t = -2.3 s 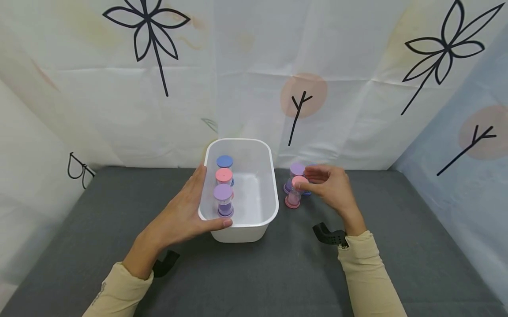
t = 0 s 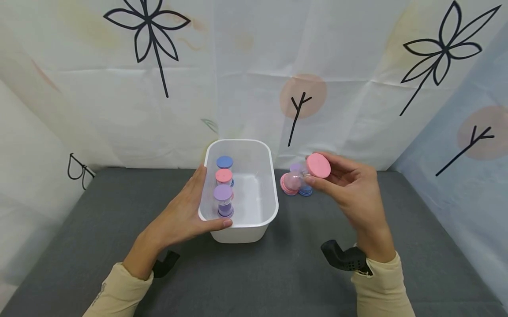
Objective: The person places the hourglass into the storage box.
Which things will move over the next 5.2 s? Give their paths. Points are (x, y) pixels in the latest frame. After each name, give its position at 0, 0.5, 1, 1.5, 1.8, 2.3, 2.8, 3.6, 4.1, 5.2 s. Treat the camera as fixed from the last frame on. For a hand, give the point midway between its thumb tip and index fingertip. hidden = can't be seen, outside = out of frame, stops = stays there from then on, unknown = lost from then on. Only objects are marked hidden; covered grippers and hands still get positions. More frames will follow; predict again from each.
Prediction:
pink hourglass: (304, 175) (273, 185) (241, 206) (239, 208) (231, 209) (225, 213) (226, 214) (222, 211) stops
right hand: (309, 169) (276, 181) (238, 202) (229, 209) (223, 215) (223, 220) (224, 221) (229, 221) (222, 205) (252, 187)

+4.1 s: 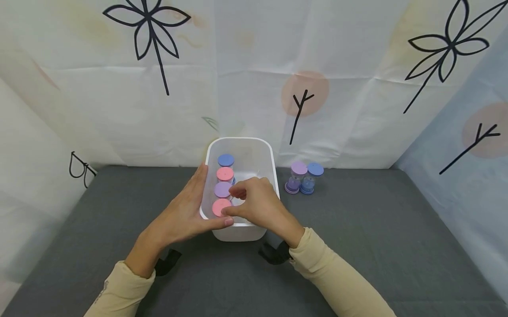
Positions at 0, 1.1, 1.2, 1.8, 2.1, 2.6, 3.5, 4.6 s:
blue hourglass: (311, 179) (311, 179) (311, 179) (311, 179) (311, 179) (310, 178) (311, 179) (325, 159)
right hand: (223, 204) (254, 186) (261, 181) (309, 159) (316, 160) (313, 167) (313, 169) (333, 149)

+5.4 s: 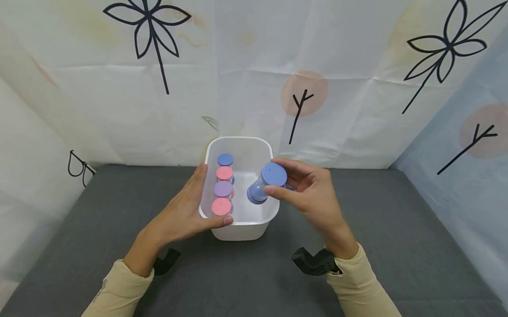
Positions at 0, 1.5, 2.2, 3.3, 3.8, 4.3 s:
blue hourglass: (265, 184) (247, 212) (242, 211) stops
right hand: (268, 177) (243, 216) (242, 217) (236, 200) (250, 189) (291, 156)

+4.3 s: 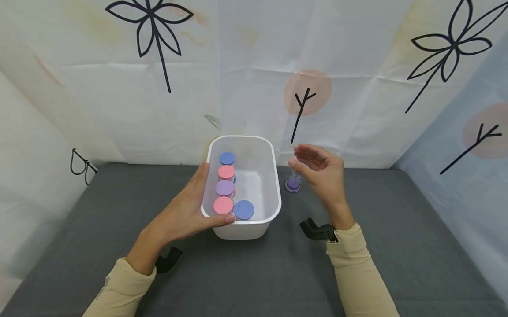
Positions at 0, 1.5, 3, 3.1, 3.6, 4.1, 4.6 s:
purple hourglass: (295, 180) (299, 172) (253, 173) (251, 175) (249, 187) (248, 190) (247, 191)
right hand: (293, 155) (297, 162) (244, 166) (242, 169) (237, 185) (238, 188) (239, 190)

